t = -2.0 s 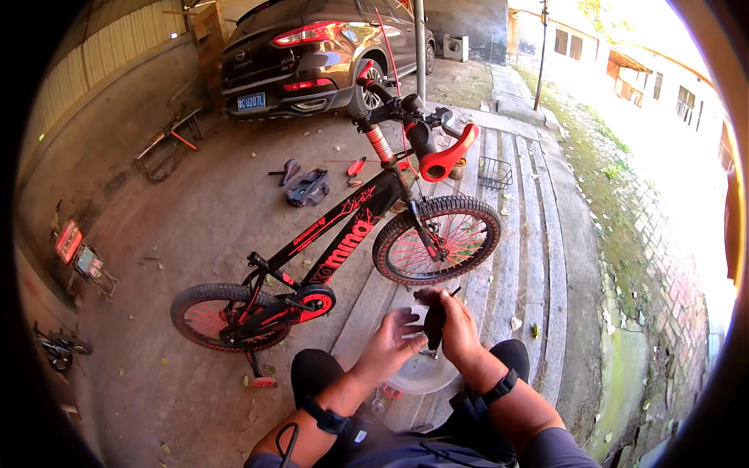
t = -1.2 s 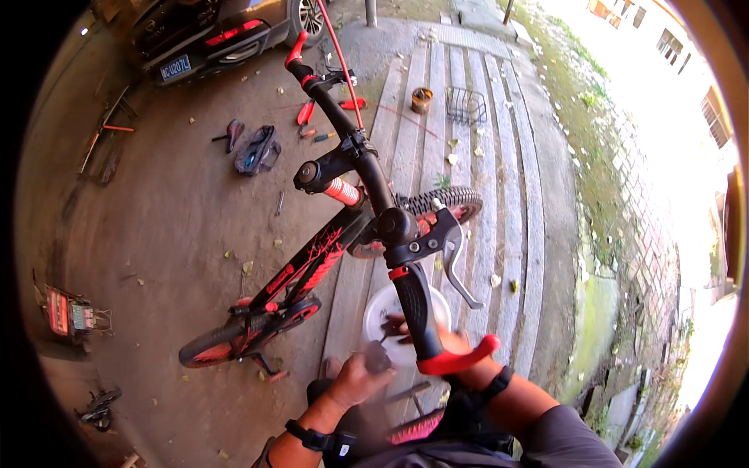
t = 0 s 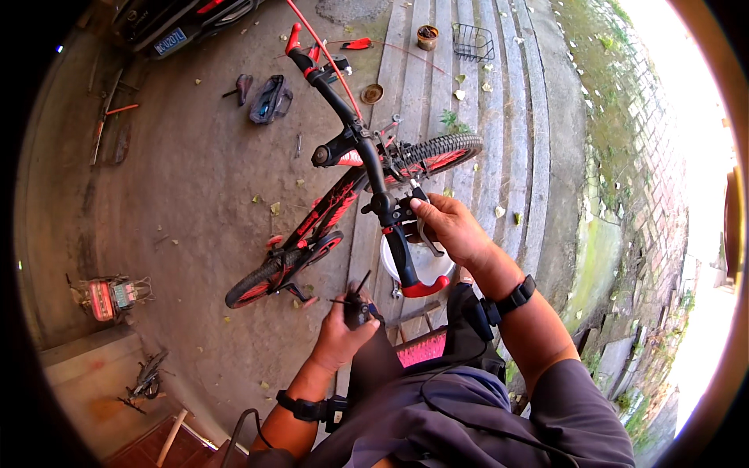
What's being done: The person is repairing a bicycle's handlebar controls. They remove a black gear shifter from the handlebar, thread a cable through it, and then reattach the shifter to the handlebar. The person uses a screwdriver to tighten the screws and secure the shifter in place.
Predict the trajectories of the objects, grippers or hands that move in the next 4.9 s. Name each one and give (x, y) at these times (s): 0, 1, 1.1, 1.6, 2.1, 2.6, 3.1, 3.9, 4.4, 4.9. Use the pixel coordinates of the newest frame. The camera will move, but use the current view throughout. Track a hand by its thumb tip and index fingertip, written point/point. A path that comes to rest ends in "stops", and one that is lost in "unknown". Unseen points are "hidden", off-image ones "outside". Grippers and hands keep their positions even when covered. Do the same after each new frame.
black folding multi-tool: (356, 310) (360, 246) (358, 243) (367, 235) (359, 229) (345, 220) (376, 213) (383, 220) (375, 234) (369, 228)
black and silver brake lever: (414, 206) (416, 205) (416, 205) (416, 204) (416, 204) (417, 204) (418, 204) (417, 205) (416, 205) (423, 223)
left hand: (375, 322)/(364, 303) (378, 259)/(352, 219) (377, 257)/(352, 217) (373, 250)/(358, 212) (357, 251)/(357, 199) (356, 242)/(339, 199) (364, 228)/(379, 198) (361, 244)/(383, 185) (348, 244)/(391, 235) (347, 244)/(384, 244)
right hand: (412, 203)/(406, 215) (411, 213)/(404, 216) (410, 212)/(402, 216) (409, 213)/(400, 212) (408, 214)/(397, 214) (408, 211)/(398, 213) (408, 213)/(398, 215) (408, 214)/(399, 213) (420, 206)/(415, 197) (391, 251)/(376, 194)

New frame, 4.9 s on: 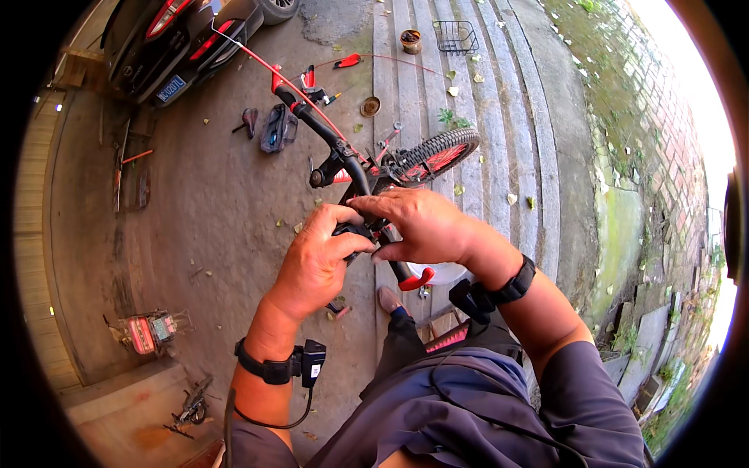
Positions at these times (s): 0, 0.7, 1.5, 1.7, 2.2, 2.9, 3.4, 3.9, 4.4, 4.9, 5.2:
black folding multi-tool: (352, 234) (346, 243) (356, 247) (356, 240) (363, 247) (366, 240) (360, 238) (371, 240) (360, 249) (362, 260) (363, 264)
black and silver brake lever: (387, 222) (395, 211) (404, 219) stops
left hand: (337, 250)/(365, 245) (352, 264)/(341, 220) (350, 271)/(355, 234) (339, 267)/(352, 233) (335, 263)/(354, 236) (348, 263)/(361, 215) (364, 262)/(349, 213) (352, 255)/(367, 224) (351, 266)/(377, 254) (360, 277)/(374, 255) (368, 277)/(370, 249)
right hand: (377, 251)/(355, 204) (384, 226)/(387, 192) (397, 230)/(388, 236) (396, 229)/(388, 237) (395, 230)/(387, 237) (395, 229)/(386, 238) (394, 228)/(385, 237) (394, 229)/(387, 237) (395, 230)/(386, 236) (400, 229)/(393, 233) (412, 229)/(415, 222)

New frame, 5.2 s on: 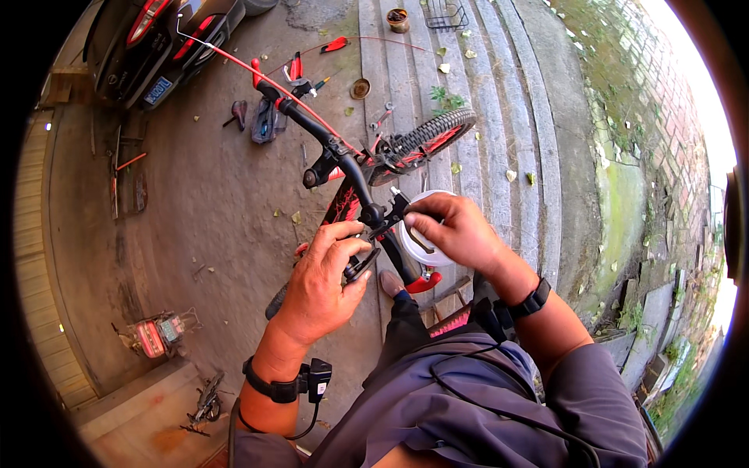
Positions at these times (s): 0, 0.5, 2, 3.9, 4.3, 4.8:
black folding multi-tool: (358, 262) (359, 256) (350, 234) stops
black and silver brake lever: (399, 207) (399, 208) (392, 224) (404, 211) stops
left hand: (365, 274)/(364, 247) (363, 270)/(362, 226) (351, 242)/(332, 230) (355, 243)/(332, 231) (356, 240)/(332, 229) (364, 241)/(337, 224)
right hand: (409, 220)/(412, 212) (405, 219)/(397, 212) (374, 243)/(362, 217) (391, 243)/(395, 245) (397, 224)/(395, 232) (409, 211)/(395, 234)

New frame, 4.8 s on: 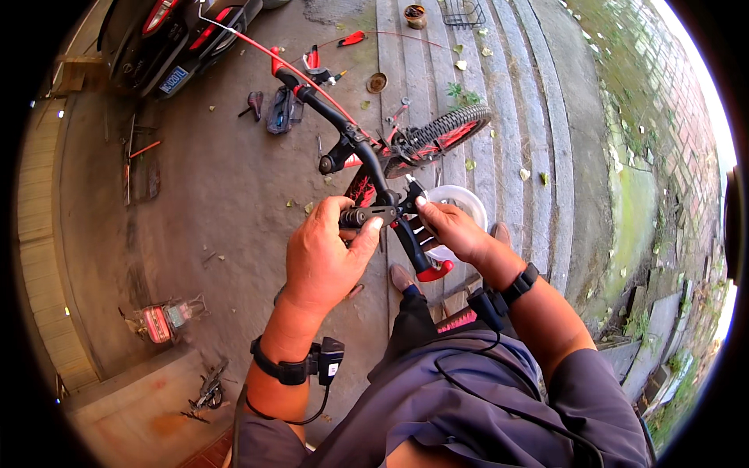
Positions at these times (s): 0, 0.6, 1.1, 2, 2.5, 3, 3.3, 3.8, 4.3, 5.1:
black folding multi-tool: (367, 216) (381, 227) (380, 226) (383, 233) (366, 235) (361, 229) (375, 216) (359, 220) (376, 221) (372, 223)
left hand: (377, 225)/(350, 208) (366, 243)/(388, 201) (365, 250)/(376, 202) (366, 253)/(387, 222) (378, 250)/(364, 218) (360, 253)/(358, 206) (354, 232)/(379, 214) (360, 240)/(354, 205) (371, 232)/(380, 202) (370, 249)/(373, 204)

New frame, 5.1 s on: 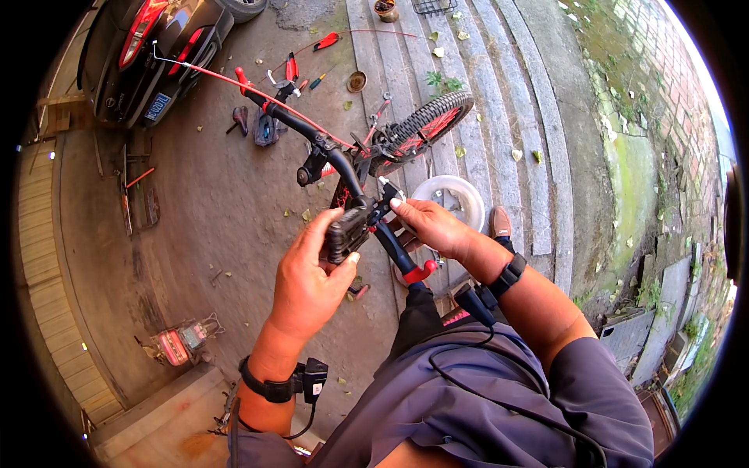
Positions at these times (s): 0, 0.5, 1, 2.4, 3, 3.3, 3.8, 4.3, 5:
black folding multi-tool: (346, 233) (340, 242) (340, 244) (357, 232) (352, 242) (345, 252) (341, 245) (339, 216) (360, 229)
left hand: (349, 258)/(344, 214) (345, 267)/(353, 239) (331, 258)/(337, 219) (341, 256)/(356, 223) (359, 254)/(359, 223) (347, 276)/(343, 226) (340, 270)/(327, 225) (321, 223)/(319, 191) (414, 250)/(424, 211)
right hand: (393, 199)/(381, 216) (393, 198)/(380, 217) (385, 218)/(380, 220) (379, 240)/(378, 224) (378, 240)/(379, 224) (380, 240)/(378, 222) (378, 241)/(379, 223) (381, 242)/(380, 225) (385, 237)/(380, 219)

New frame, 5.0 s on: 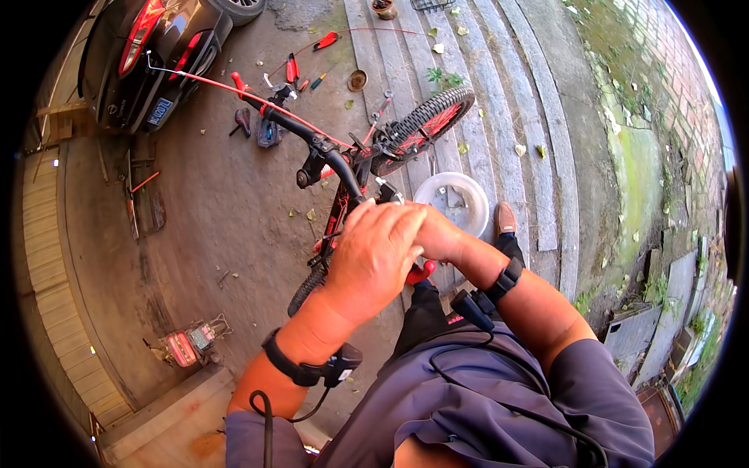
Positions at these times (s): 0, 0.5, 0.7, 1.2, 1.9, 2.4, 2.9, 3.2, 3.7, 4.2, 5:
black folding multi-tool: (359, 230) (376, 239) (381, 244) (377, 243) (336, 228) (381, 182) (371, 232) (354, 245) (346, 200) (368, 223) (347, 198)
black and silver brake lever: (390, 193) (391, 199) (392, 199) (391, 199) (391, 200) (402, 214) (392, 201) stops
left hand: (411, 250)/(421, 212) (393, 272)/(399, 263) (391, 269)/(372, 253) (399, 261)/(371, 238) (321, 245)/(314, 219) (397, 182)/(398, 157) (398, 270)/(395, 252) (366, 273)/(333, 248) (335, 174)/(324, 153) (418, 260)/(422, 241) (323, 181)/(321, 165)

